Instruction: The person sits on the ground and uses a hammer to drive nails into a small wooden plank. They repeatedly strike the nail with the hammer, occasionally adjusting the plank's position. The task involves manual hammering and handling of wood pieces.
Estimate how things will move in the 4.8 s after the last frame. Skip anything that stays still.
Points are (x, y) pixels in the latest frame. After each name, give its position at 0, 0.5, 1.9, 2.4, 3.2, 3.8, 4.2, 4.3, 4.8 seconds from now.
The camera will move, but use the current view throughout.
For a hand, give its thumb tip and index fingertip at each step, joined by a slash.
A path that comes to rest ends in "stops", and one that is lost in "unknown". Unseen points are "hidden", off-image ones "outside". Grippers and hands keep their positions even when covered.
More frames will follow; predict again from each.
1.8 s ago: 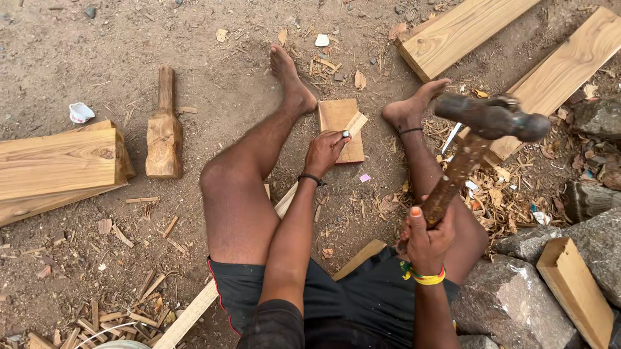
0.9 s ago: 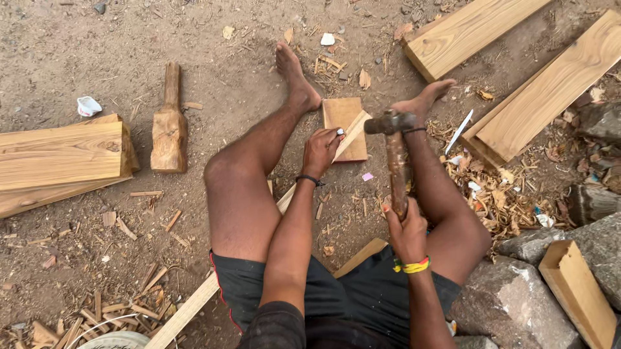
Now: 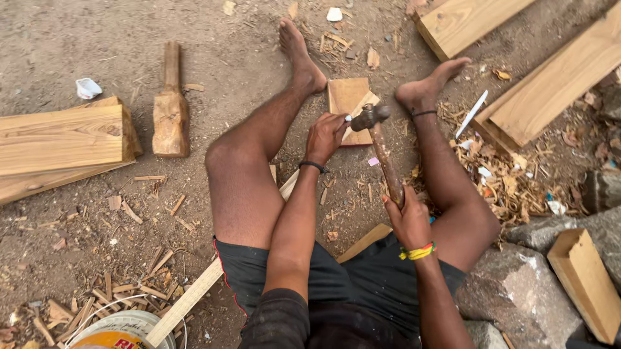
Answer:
hammer with wooden handle: (382, 155) (548, 184) (390, 157) (511, 165) (426, 152) (461, 144) (420, 146) (464, 145) (436, 154)
right hand: (383, 200)/(397, 198) (456, 197)/(464, 191) (389, 201)/(402, 200) (444, 207)/(449, 203) (404, 201)/(412, 201) (416, 187)/(427, 191) (403, 198)/(413, 195) (419, 199)/(428, 194) (404, 191)/(411, 193)

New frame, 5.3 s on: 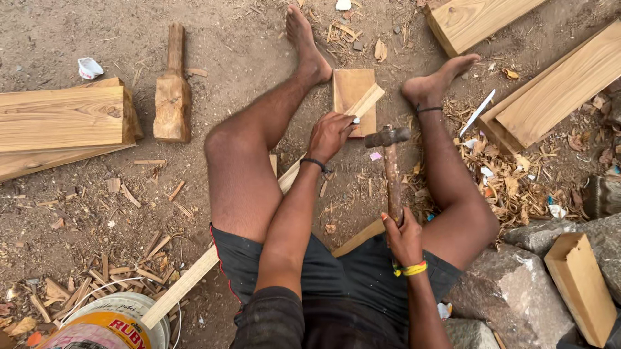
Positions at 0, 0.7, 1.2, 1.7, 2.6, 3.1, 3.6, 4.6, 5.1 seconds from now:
hammer with wooden handle: (392, 173) (426, 165) (557, 192) (377, 153) (371, 143) (509, 145) (377, 150) (405, 142) (467, 153)
small metal chisel: (352, 123) (334, 118) (341, 123) (341, 125) (342, 126) (347, 127) (347, 127) (339, 128) (341, 126)
left hand: (351, 124)/(354, 116) (340, 120)/(340, 116) (344, 125)/(343, 118) (342, 125)/(344, 117) (346, 129)/(347, 125) (349, 129)/(352, 124) (348, 132)/(351, 123) (341, 129)/(341, 122) (343, 127)/(343, 123)
right hand: (384, 212)/(391, 218) (395, 191)/(399, 193) (473, 183)/(482, 179) (375, 183)/(387, 180) (380, 176)/(393, 175) (442, 173)/(447, 170) (380, 183)/(392, 180) (391, 173)/(404, 168) (417, 188)/(422, 186)

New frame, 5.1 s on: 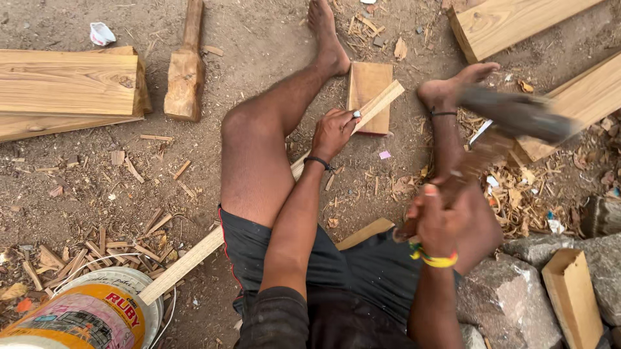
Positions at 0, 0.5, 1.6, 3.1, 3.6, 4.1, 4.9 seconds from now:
hammer with wooden handle: (483, 155) (444, 141) (378, 138) (370, 183) (365, 187) (368, 184) (451, 168)
small metal chisel: (353, 117) (356, 118) (354, 114) (346, 113) (355, 105) (351, 101) (396, 137)
left hand: (356, 119)/(355, 115) (356, 121)/(358, 116) (357, 118)/(358, 114) (355, 131)/(342, 117) (367, 122)/(355, 106) (357, 105)/(356, 99) (402, 144)/(403, 137)
right hand: (429, 186)/(433, 184) (411, 171)/(409, 172) (385, 172)/(399, 165) (362, 189)/(369, 194) (356, 195)/(361, 200) (362, 188)/(363, 192) (436, 189)/(435, 183)

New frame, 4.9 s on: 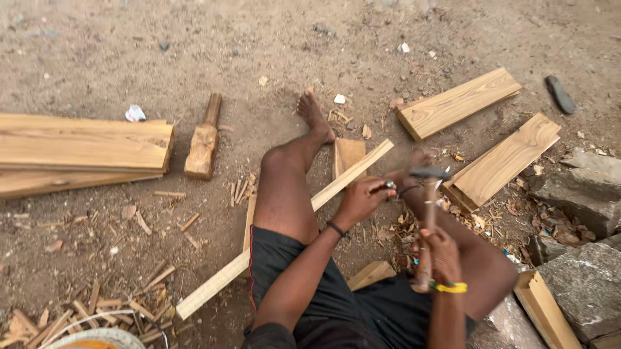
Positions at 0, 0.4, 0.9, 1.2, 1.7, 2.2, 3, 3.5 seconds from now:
hammer with wooden handle: (428, 213) (432, 237) (388, 244) (388, 242) (387, 249) (384, 250) (375, 249) (375, 250)
small metal chisel: (382, 188) (365, 205) (365, 249) (362, 182) (339, 175) (344, 173) (352, 186) (395, 307)
long narrow wooden strip: (319, 200) (319, 200) (319, 200) (319, 200) (312, 220) (310, 220) (323, 223) (323, 223)
left hand: (388, 192)/(387, 189) (372, 208)/(374, 204) (370, 250)/(370, 245) (362, 186)/(361, 186) (340, 177)/(332, 178) (345, 178)/(338, 180) (359, 190)/(355, 188) (397, 314)/(398, 306)
right hand: (421, 231)/(419, 229) (403, 252)/(404, 259) (377, 258)/(372, 259) (380, 254)/(377, 256) (379, 258)/(380, 262) (376, 257)/(378, 263) (369, 262)/(371, 265) (367, 262)/(370, 269)

